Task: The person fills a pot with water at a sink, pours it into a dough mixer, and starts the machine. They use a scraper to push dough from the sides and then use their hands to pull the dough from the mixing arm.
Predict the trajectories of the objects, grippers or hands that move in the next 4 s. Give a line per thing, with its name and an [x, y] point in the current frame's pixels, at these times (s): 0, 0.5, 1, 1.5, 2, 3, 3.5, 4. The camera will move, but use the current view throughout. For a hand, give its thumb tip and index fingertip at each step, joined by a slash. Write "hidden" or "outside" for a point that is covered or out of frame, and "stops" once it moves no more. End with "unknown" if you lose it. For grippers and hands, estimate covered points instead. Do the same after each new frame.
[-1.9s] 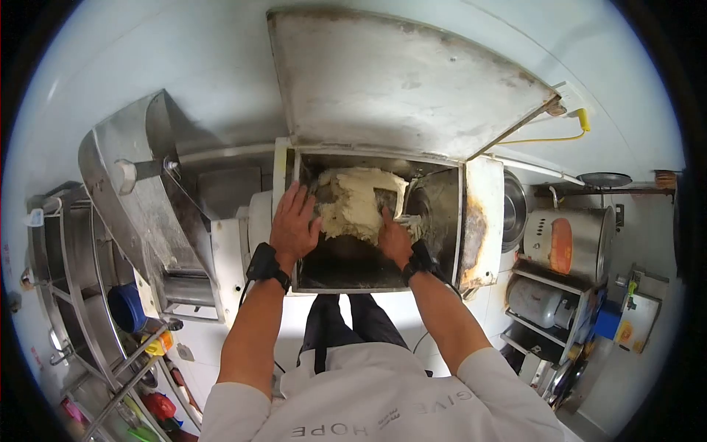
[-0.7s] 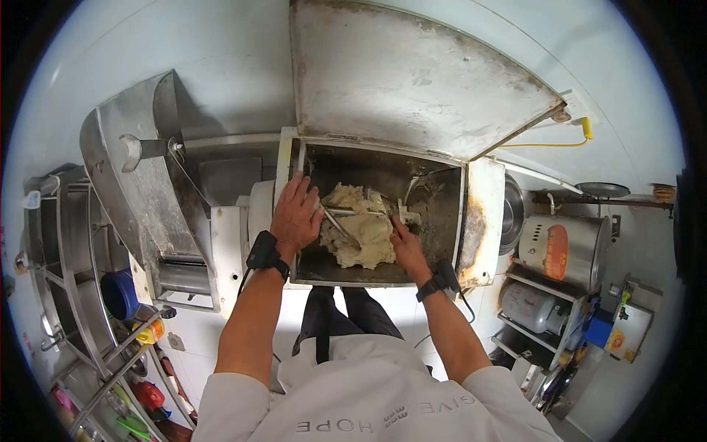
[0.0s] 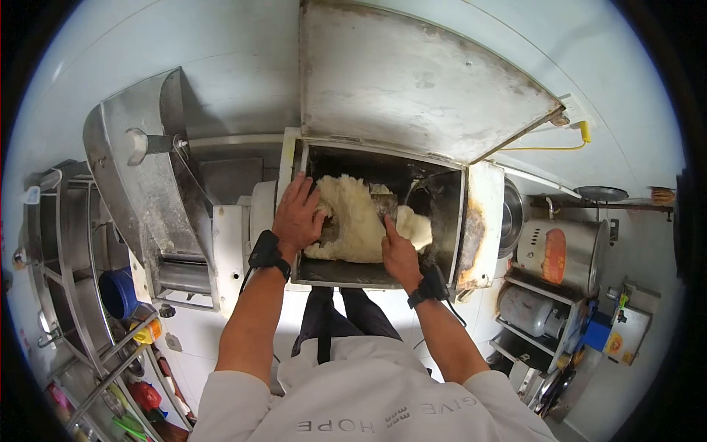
metal scraper with wooden handle: [387, 214] [377, 211] [449, 240] [464, 272] [408, 235] [402, 206] [407, 221] [427, 215]
right hand: [385, 239]/[391, 215] [376, 233]/[377, 209] [461, 256]/[455, 250] [470, 280]/[458, 274] [402, 236]/[401, 229] [399, 223]/[405, 211] [403, 233]/[407, 217] [437, 226]/[426, 218]

